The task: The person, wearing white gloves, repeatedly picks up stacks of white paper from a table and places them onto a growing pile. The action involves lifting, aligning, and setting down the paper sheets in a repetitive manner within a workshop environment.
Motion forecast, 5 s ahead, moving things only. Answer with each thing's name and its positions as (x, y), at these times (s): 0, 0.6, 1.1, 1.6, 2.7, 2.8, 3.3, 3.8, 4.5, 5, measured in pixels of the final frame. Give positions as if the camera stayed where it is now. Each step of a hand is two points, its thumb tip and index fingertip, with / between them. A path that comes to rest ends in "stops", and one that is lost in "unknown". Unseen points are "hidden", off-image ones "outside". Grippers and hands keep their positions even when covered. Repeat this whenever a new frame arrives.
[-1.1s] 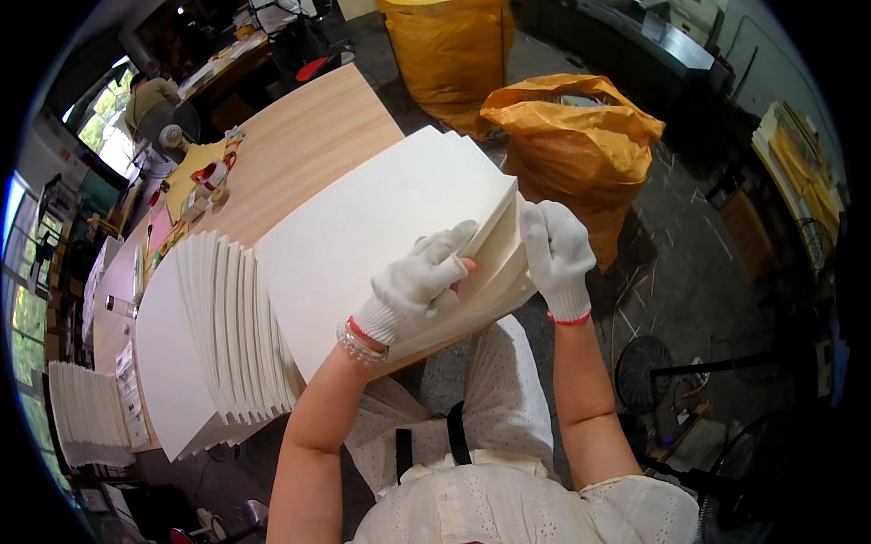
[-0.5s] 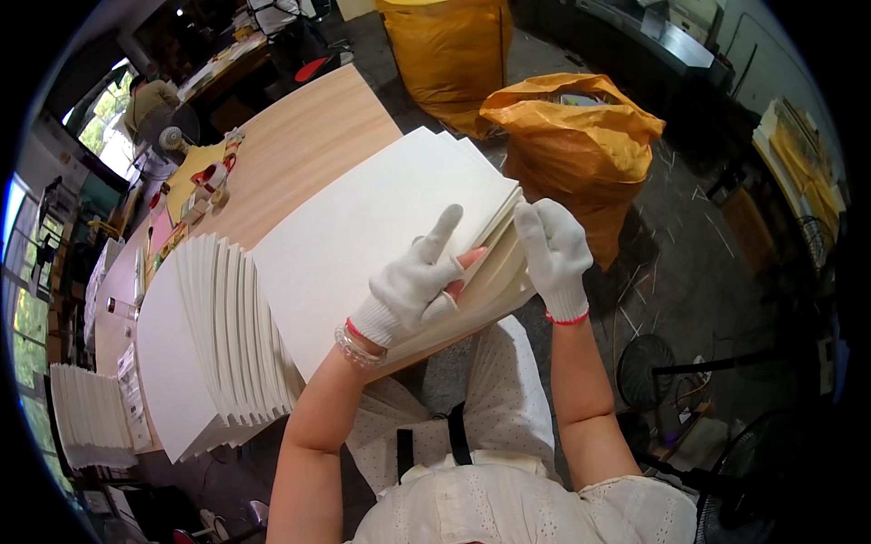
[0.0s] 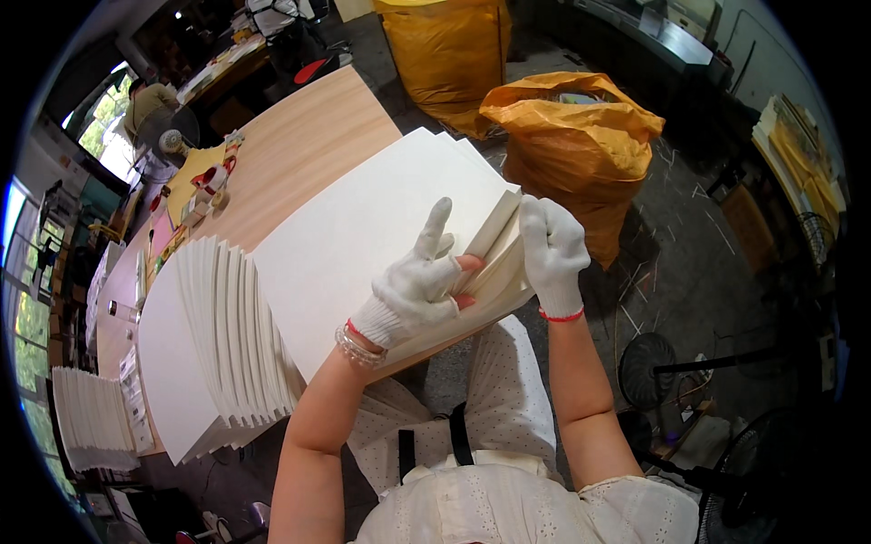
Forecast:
left hand: (457, 294)/(474, 263) (455, 291)/(473, 264) (461, 299)/(472, 269) (449, 281)/(473, 267) (461, 296)/(474, 271) (456, 292)/(472, 271) (466, 301)/(476, 265) (451, 294)/(476, 273) (455, 284)/(479, 270) (464, 298)/(458, 280)
right hand: (525, 200)/(531, 231) (526, 202)/(534, 235) (527, 200)/(533, 234) (525, 212)/(534, 236) (527, 203)/(533, 232) (528, 205)/(533, 233) (526, 205)/(532, 233) (527, 207)/(529, 231) (527, 219)/(532, 236) (528, 210)/(532, 232)

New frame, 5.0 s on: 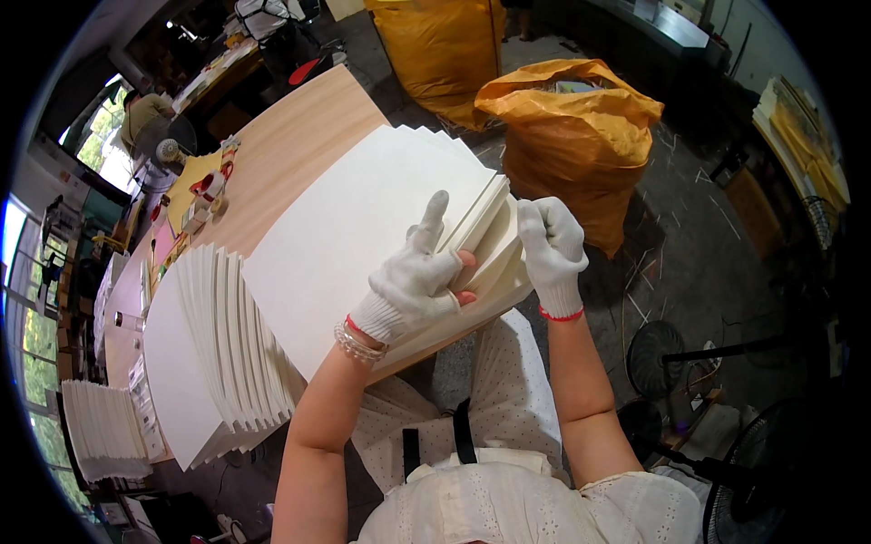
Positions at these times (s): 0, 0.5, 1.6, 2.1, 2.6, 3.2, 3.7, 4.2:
fanned stack of white paper sheets: (382, 245) (383, 245) (383, 245) (385, 244) (382, 248) (380, 239) (367, 233) (377, 280)
left hand: (459, 296)/(452, 278) (451, 285)/(464, 271) (453, 288)/(470, 265) (458, 301)/(473, 265) (455, 288)/(470, 264) (437, 255)/(416, 204) (299, 277)/(262, 256) (324, 364)/(326, 341)
right hand: (521, 203)/(526, 226) (517, 202)/(521, 222) (517, 210)/(523, 224) (517, 209)/(523, 222) (558, 208)/(547, 211) (491, 140)/(478, 183) (494, 188)/(484, 163) (488, 165)/(479, 179)

